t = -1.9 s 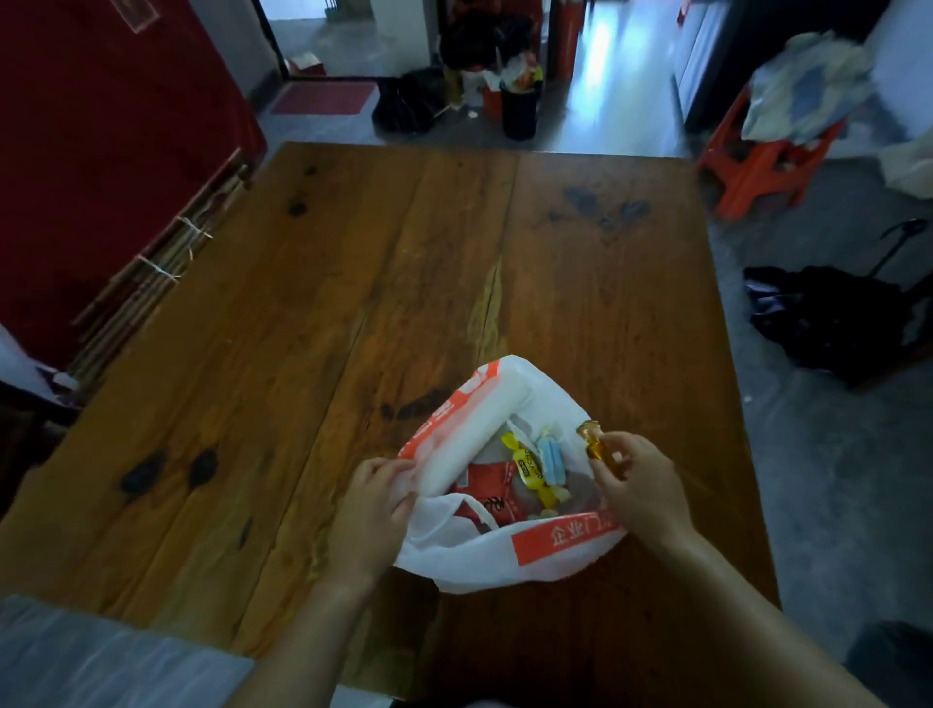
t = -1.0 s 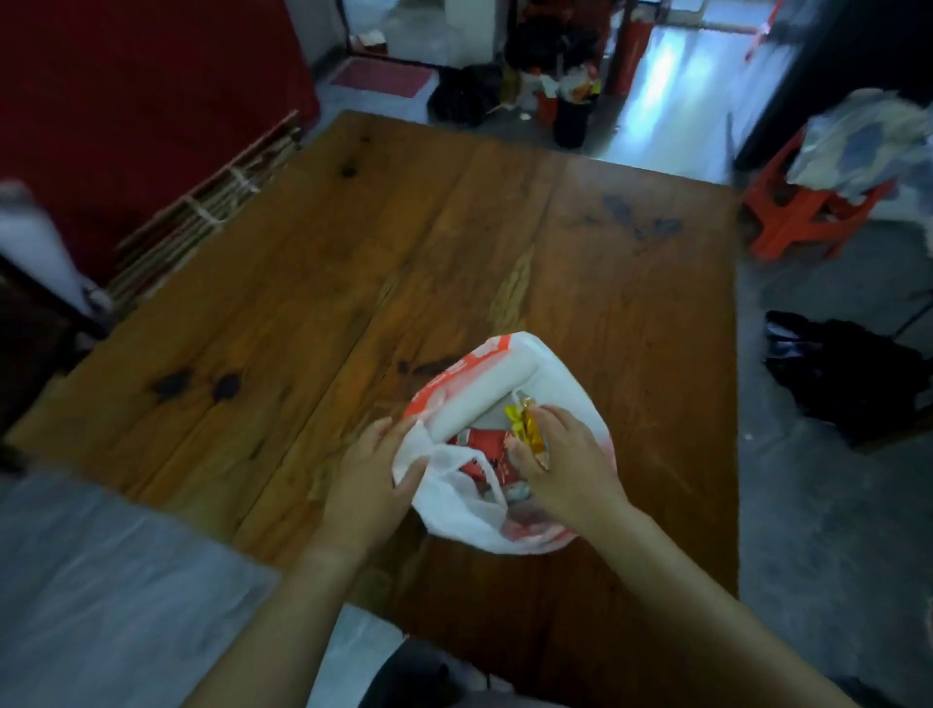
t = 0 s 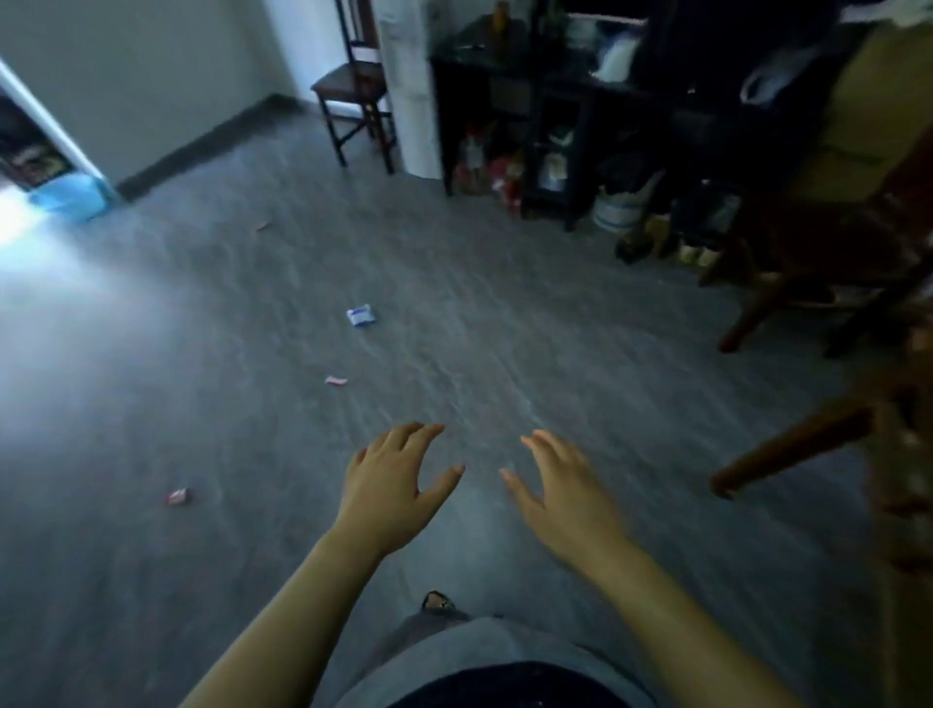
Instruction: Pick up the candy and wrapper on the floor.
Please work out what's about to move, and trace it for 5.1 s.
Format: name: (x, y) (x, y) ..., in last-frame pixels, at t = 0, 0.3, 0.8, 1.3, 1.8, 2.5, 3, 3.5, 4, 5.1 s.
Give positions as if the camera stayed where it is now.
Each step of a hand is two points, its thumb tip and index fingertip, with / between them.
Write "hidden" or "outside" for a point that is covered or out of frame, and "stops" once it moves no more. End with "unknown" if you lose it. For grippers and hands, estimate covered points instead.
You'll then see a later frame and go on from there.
light pink candy with cream ends: (337, 381) (337, 381) (337, 381) (337, 381) (337, 381) (337, 381) (337, 381) (337, 380) (338, 379) (291, 272)
blue and white snack wrapper: (360, 315) (360, 315) (360, 315) (360, 315) (360, 315) (360, 315) (366, 326) (349, 346) (357, 343) (262, 235)
left hand: (462, 464)/(442, 420) (282, 405)/(274, 391) (262, 278)/(254, 291) (242, 199)/(230, 210) (251, 166)/(238, 175) (343, 311)/(334, 321) (363, 355)/(352, 357) (345, 367)/(336, 372) (346, 381)/(334, 378) (284, 264)/(273, 280)
right hand: (504, 465)/(523, 425) (325, 382)/(348, 354) (301, 273)/(316, 266) (267, 197)/(277, 199) (281, 164)/(289, 170) (357, 304)/(352, 302) (372, 333)/(358, 325) (351, 352)/(338, 345) (362, 348)/(352, 345) (267, 241)/(240, 254)

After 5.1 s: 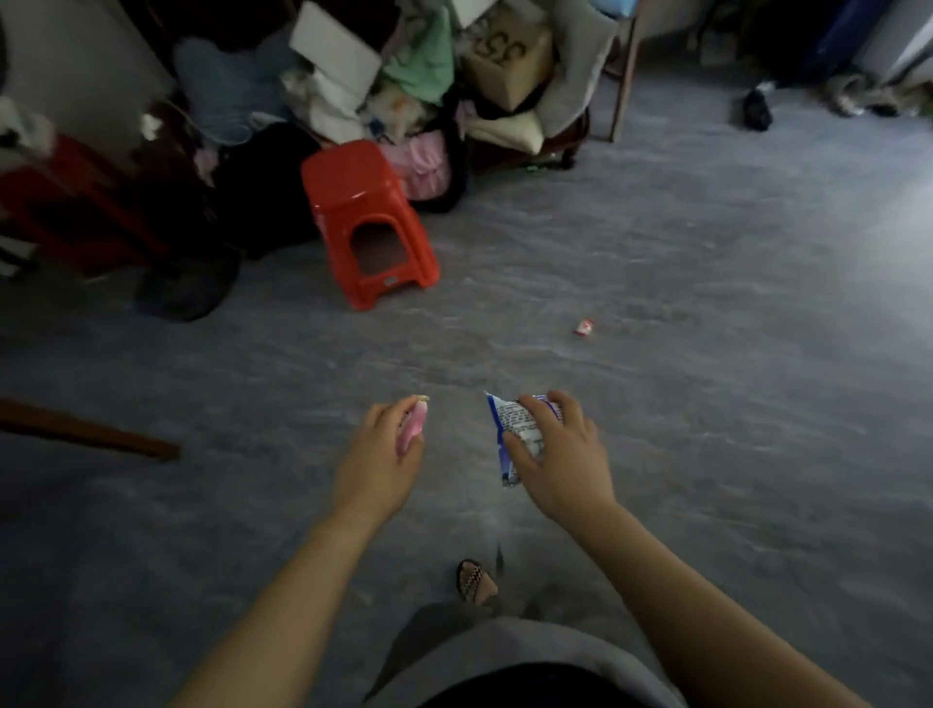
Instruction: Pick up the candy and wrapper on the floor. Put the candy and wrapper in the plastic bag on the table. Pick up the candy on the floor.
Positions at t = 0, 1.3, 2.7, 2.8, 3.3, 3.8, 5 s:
light pink candy with cream ends: (413, 423) outside outside outside outside outside hidden
blue and white snack wrapper: (522, 429) outside outside outside outside outside hidden
left hand: (422, 419)/(424, 398) outside outside outside outside outside outside
right hand: (508, 430)/(523, 391) outside outside outside outside outside outside

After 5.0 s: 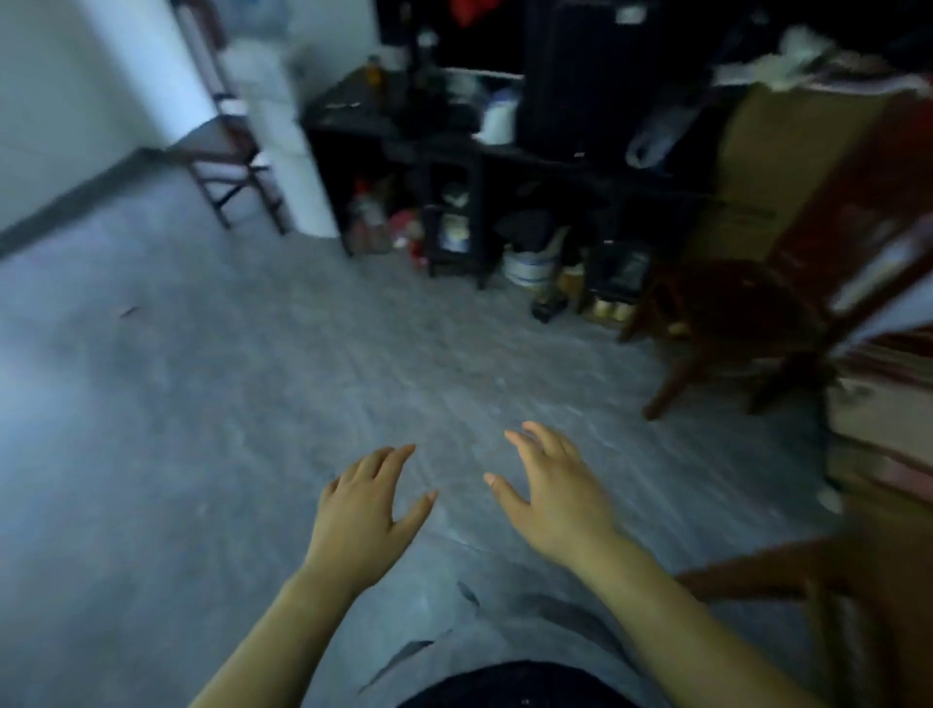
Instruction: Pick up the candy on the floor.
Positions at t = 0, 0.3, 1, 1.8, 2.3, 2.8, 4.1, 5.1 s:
long reddish-pink candy: (127, 311) (127, 311) (127, 311) (127, 311) (127, 311) (127, 311) (47, 270) outside
left hand: (433, 489)/(411, 443) (322, 411)/(302, 397) (143, 223)/(131, 238) outside outside (51, 249)/(43, 258) (35, 293)/(24, 308) outside
right hand: (482, 469)/(506, 426) (362, 396)/(375, 365) (164, 209)/(182, 213) (21, 124)/(32, 127) outside (76, 250)/(81, 253) (45, 270)/(44, 273) outside

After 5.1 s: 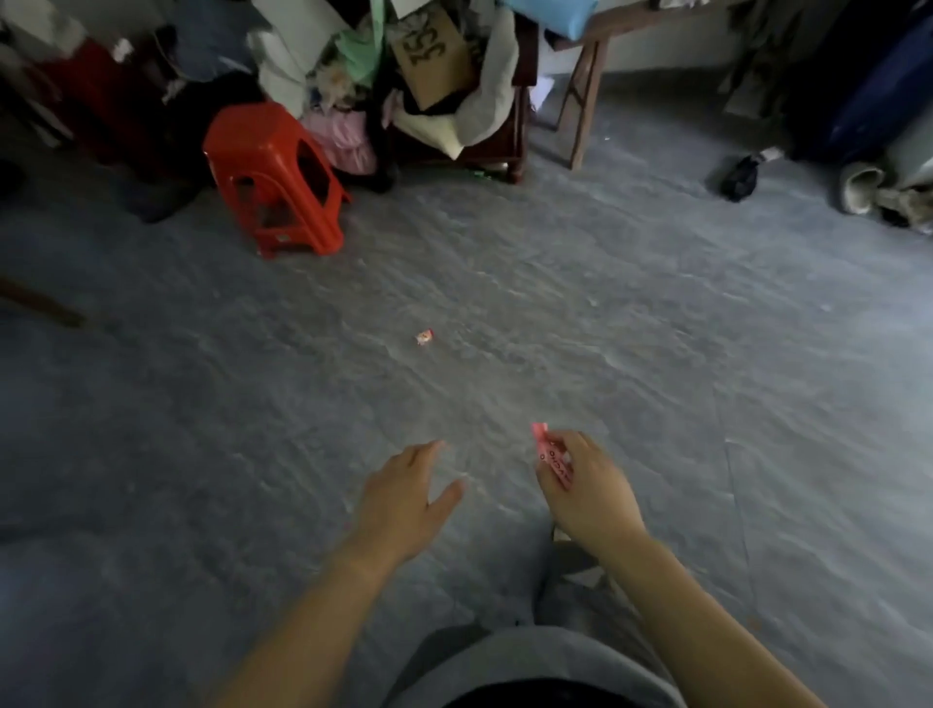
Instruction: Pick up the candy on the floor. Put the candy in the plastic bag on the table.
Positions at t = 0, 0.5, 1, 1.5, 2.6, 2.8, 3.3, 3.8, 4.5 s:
long reddish-pink candy: (554, 454) (483, 240) (449, 231) (444, 314) (266, 97) (181, 88) (66, 87) outside outside
red and white candy packet: (424, 337) (424, 337) (424, 337) (430, 340) (233, 146) (141, 142) (28, 134) outside outside
left hand: (464, 476)/(440, 436) (427, 261)/(405, 262) (406, 242)/(397, 250) (436, 341)/(427, 332) (238, 138)/(228, 136) (146, 135)/(135, 130) (32, 126)/(21, 123) outside outside
right hand: (538, 453)/(539, 425) (473, 250)/(471, 241) (447, 235)/(444, 234) (449, 319)/(446, 316) (262, 108)/(261, 110) (183, 101)/(180, 102) (74, 100)/(70, 99) outside outside

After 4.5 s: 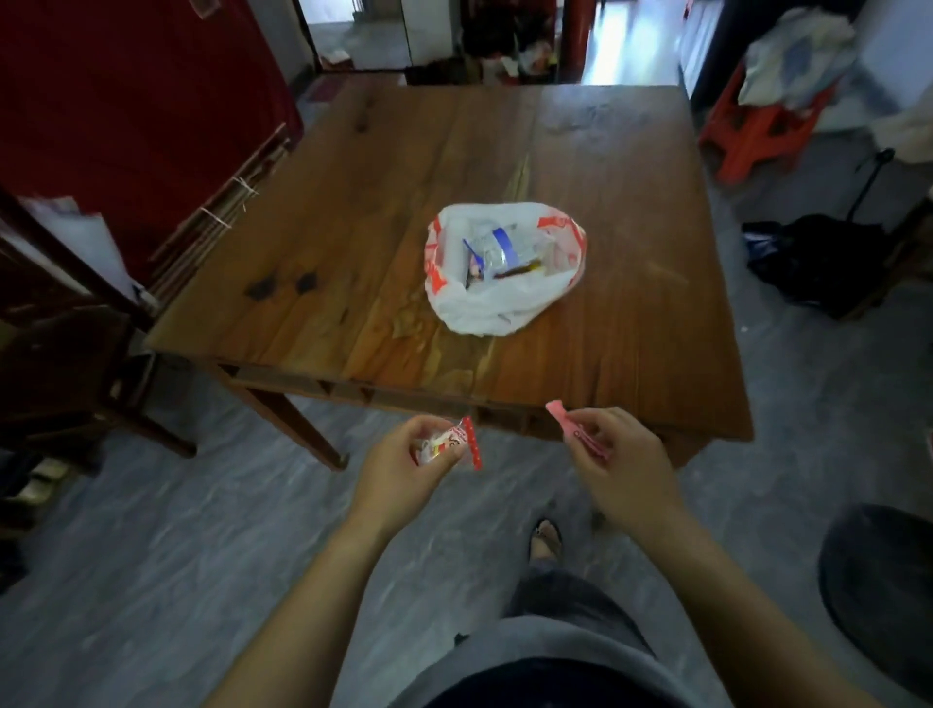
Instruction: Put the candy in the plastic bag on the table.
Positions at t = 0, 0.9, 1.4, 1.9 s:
white plastic bag with red print: (501, 267) (504, 273) (502, 287) (498, 255)
long reddish-pink candy: (577, 431) (549, 238) (553, 262) hidden
red and white candy packet: (448, 444) (477, 226) (508, 253) (530, 256)
left hand: (463, 445)/(455, 432) (485, 215)/(483, 212) (513, 245)/(516, 233) (534, 253)/(539, 227)
right hand: (568, 434)/(563, 421) (551, 218)/(565, 215) (571, 234)/(572, 232) (580, 188)/(580, 191)

